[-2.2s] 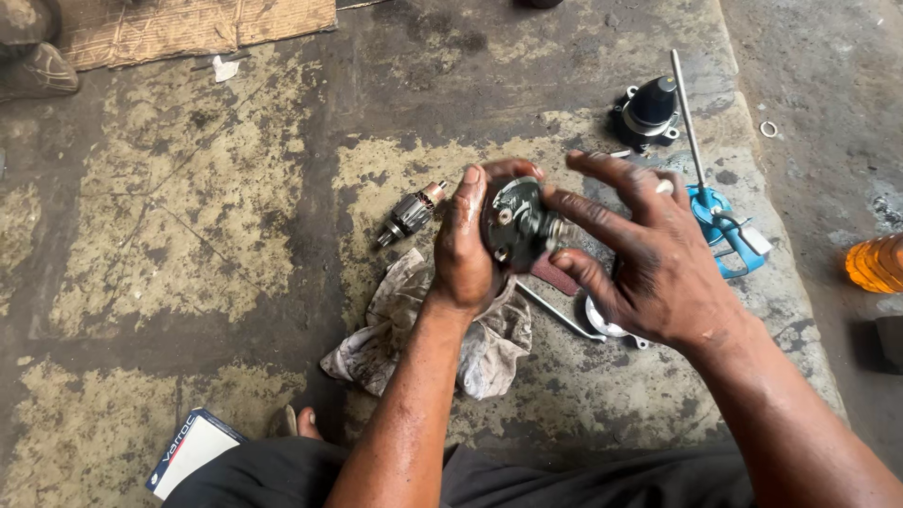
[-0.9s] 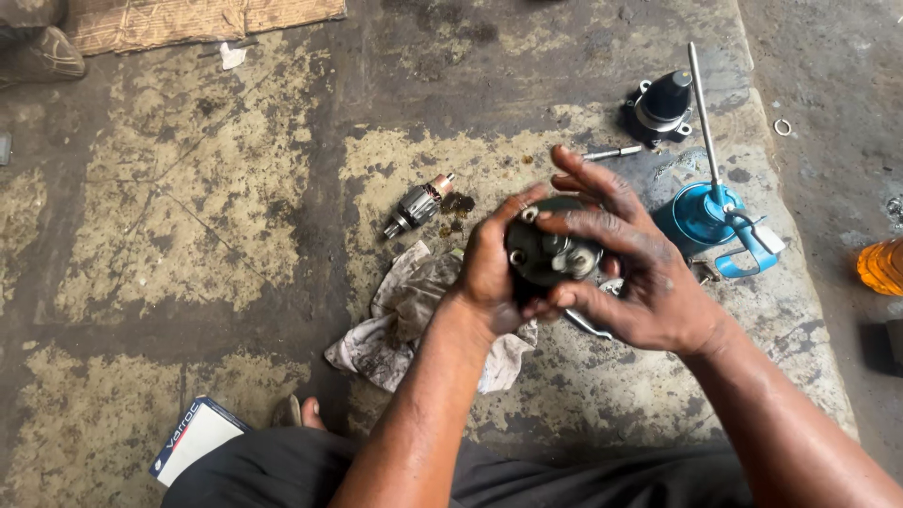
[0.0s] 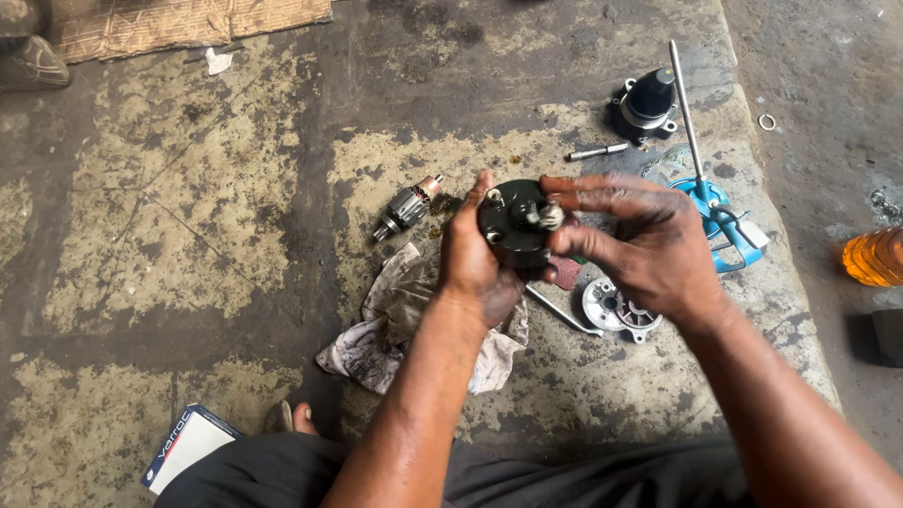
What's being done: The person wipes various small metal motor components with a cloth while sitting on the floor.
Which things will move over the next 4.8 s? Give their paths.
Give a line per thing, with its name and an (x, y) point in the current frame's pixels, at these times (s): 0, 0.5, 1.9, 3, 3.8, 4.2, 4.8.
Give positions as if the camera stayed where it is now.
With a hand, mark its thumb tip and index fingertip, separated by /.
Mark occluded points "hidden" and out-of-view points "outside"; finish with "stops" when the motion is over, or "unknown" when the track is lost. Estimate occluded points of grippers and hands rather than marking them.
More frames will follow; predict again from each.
dark green round motor end cover: (518, 220) (551, 223) (540, 213) (539, 220) (551, 228) (557, 233) (523, 215)
left hand: (465, 170)/(546, 179) (503, 186)/(558, 181) (500, 183)/(541, 195) (510, 163)/(531, 219) (537, 190)/(571, 205) (520, 186)/(571, 189) (470, 180)/(521, 175)
right hand: (558, 236)/(553, 184) (565, 246)/(563, 206) (534, 271)/(539, 250) (548, 234)/(552, 209) (555, 206)/(565, 182) (544, 230)/(558, 200) (520, 250)/(522, 237)

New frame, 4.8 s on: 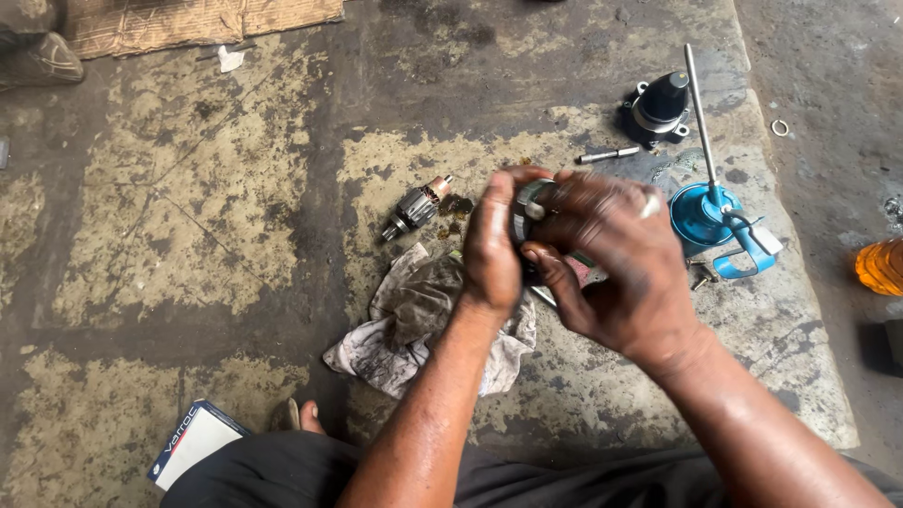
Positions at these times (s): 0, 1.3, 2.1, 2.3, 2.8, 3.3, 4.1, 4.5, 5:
dark green round motor end cover: (531, 216) (515, 211) (529, 217) (558, 238) (541, 228) (552, 220) (526, 211) (520, 202) (414, 191)
stained grey cloth rag: (422, 323) (422, 323) (422, 323) (422, 323) (422, 323) (422, 323) (422, 323) (422, 323) (460, 312)
left hand: (477, 181)/(528, 176) (444, 202)/(504, 186) (549, 199)/(540, 179) (553, 207)/(564, 203) (512, 206)/(534, 196) (509, 197)/(536, 172) (530, 178)/(509, 157) (530, 191)/(518, 158) (322, 169)/(405, 122)
right hand: (528, 252)/(530, 238) (517, 277)/(520, 254) (557, 237)/(566, 195) (579, 203)/(565, 211) (554, 226)/(562, 231) (549, 241)/(562, 189) (564, 222)/(554, 182) (581, 197)/(551, 183) (544, 288)/(541, 289)

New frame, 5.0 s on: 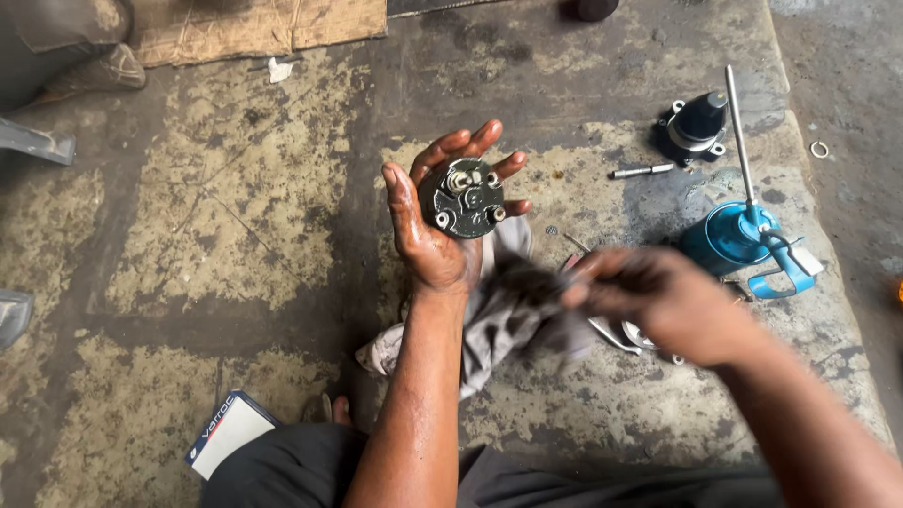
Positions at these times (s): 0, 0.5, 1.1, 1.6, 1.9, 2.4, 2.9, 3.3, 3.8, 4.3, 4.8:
dark green round motor end cover: (464, 198) (471, 200) (540, 227) (563, 225) (549, 232) (576, 240) (589, 243) (584, 249) (548, 234) (567, 247) (533, 232)
stained grey cloth rag: (505, 313) (672, 309) (599, 341) stops
left hand: (381, 174)/(459, 134) (382, 173)/(478, 152) (460, 183)/(549, 178) (517, 204)/(561, 179) (469, 193)/(557, 178) (497, 182)/(591, 199) (518, 183)/(596, 197) (513, 180)/(605, 202) (505, 182)/(577, 194) (503, 187)/(578, 195) (486, 190)/(557, 186)
right hand: (580, 297)/(576, 298) (734, 218)/(695, 229) (552, 275)/(566, 211) (567, 263)/(571, 228) (570, 273)/(564, 244) (618, 236)/(612, 217) (607, 243)/(620, 227) (607, 246)/(635, 208) (558, 295)/(580, 197) (538, 296)/(575, 185) (551, 277)/(562, 214)

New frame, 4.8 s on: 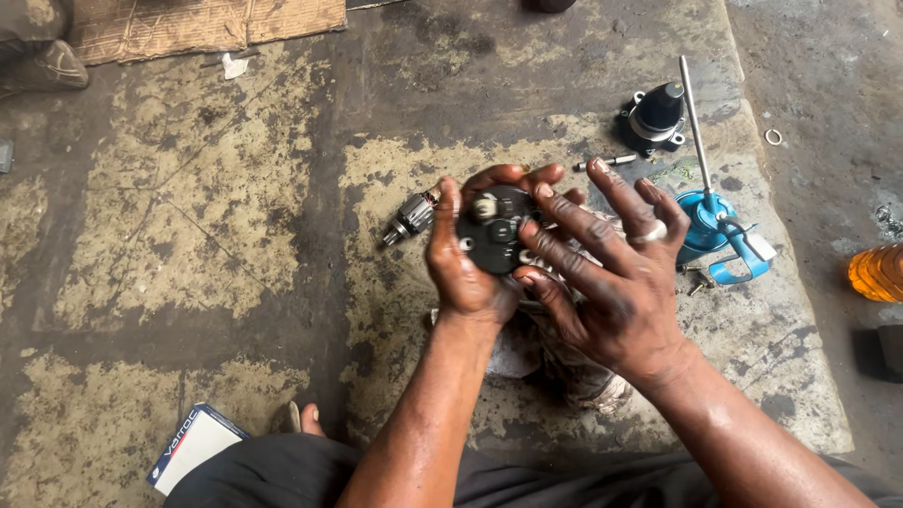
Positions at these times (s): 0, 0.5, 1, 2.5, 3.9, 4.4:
dark green round motor end cover: (498, 230) (522, 228) (527, 227) (542, 228) (488, 235) (581, 205)
stained grey cloth rag: (553, 353) (553, 353) (553, 353) (553, 353) (640, 333) (608, 332)
left hand: (449, 188)/(520, 182) (449, 187)/(525, 182) (460, 179)/(528, 179) (510, 210)/(559, 202) (537, 268)/(537, 260) (546, 204)/(584, 155)
right hand: (517, 275)/(525, 211) (532, 284)/(531, 271) (551, 267)/(542, 260) (558, 249)/(544, 214) (691, 265)/(661, 279) (639, 281)/(615, 219)

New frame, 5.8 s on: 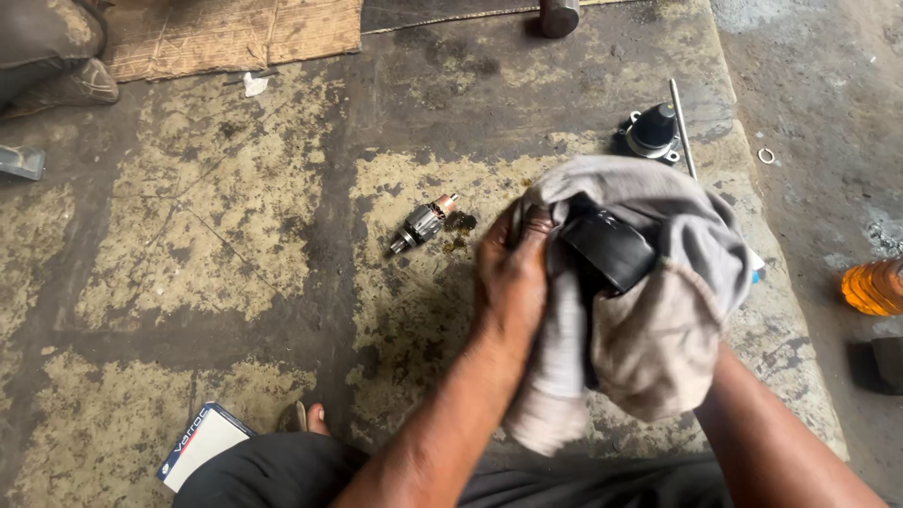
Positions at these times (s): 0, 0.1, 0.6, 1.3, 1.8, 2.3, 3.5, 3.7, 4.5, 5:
dark green round motor end cover: (608, 247) (614, 248) (639, 254) (702, 213) (666, 209) (647, 221) (590, 254) (580, 260) (520, 220) (620, 267)
stained grey cloth rag: (635, 289) (631, 280) (644, 278) (683, 262) (649, 257) (657, 268) (593, 259) (608, 277) (630, 240) (621, 256)
left hand: (553, 210)/(561, 212) (568, 215)/(596, 206) (509, 201)/(516, 214) (489, 276)/(466, 252) (416, 209)/(439, 208) (485, 241)/(512, 258) (574, 272)/(567, 244) (562, 263)/(545, 234) (556, 250)/(520, 218) (594, 273)/(548, 233)
right hand: (560, 281)/(566, 226) (568, 278)/(579, 222) (665, 240)/(672, 203) (760, 159)/(748, 139) (718, 167)/(702, 153) (684, 187)/(679, 163) (612, 235)/(624, 240) (604, 260)/(618, 257) (590, 243)/(605, 219) (594, 250)/(607, 217)

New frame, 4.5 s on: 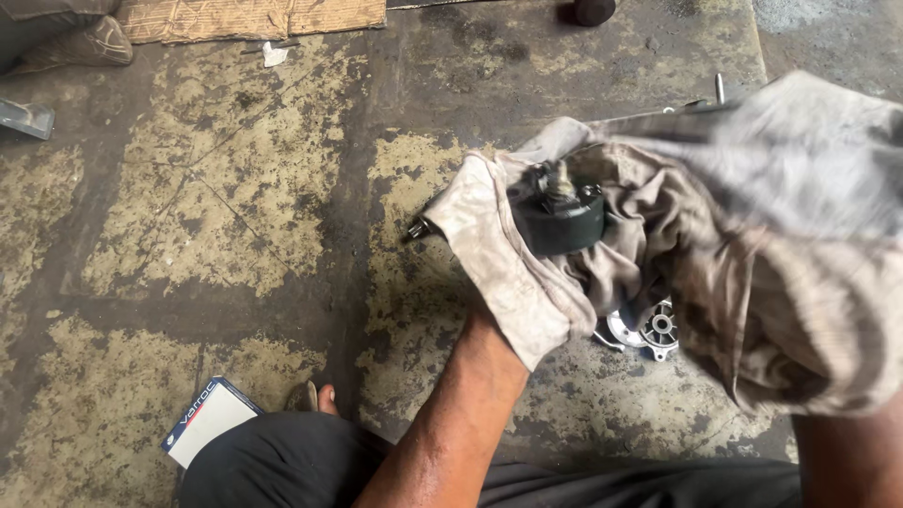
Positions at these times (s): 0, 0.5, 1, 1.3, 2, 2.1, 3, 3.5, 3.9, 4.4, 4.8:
dark green round motor end cover: (559, 212) (659, 267) (658, 275) (543, 210) (567, 226) (577, 207) (681, 282) (607, 253) (559, 238) (590, 218) (598, 222)
stained grey cloth rag: (677, 240) (664, 255) (655, 265) (570, 268) (596, 260) (582, 254) (644, 271) (599, 260) (586, 263) (589, 264) (634, 245)
left hand: (595, 245)/(558, 210) (633, 271)/(587, 226) (633, 267)/(584, 218) (580, 256)/(535, 214) (538, 196)/(490, 161) (572, 230)/(520, 188) (628, 245)/(609, 199) (552, 196)/(562, 170) (507, 184)/(526, 160) (576, 237)/(575, 202) (540, 207)/(574, 187)
right hand: (629, 240)/(645, 216) (631, 248)/(646, 215) (642, 241)/(649, 215) (545, 345)/(544, 310) (602, 269)/(586, 259) (605, 256)/(600, 246) (689, 187)/(644, 209) (639, 242)/(622, 233) (616, 277)/(604, 265) (633, 242)/(621, 250) (574, 292)/(584, 301)

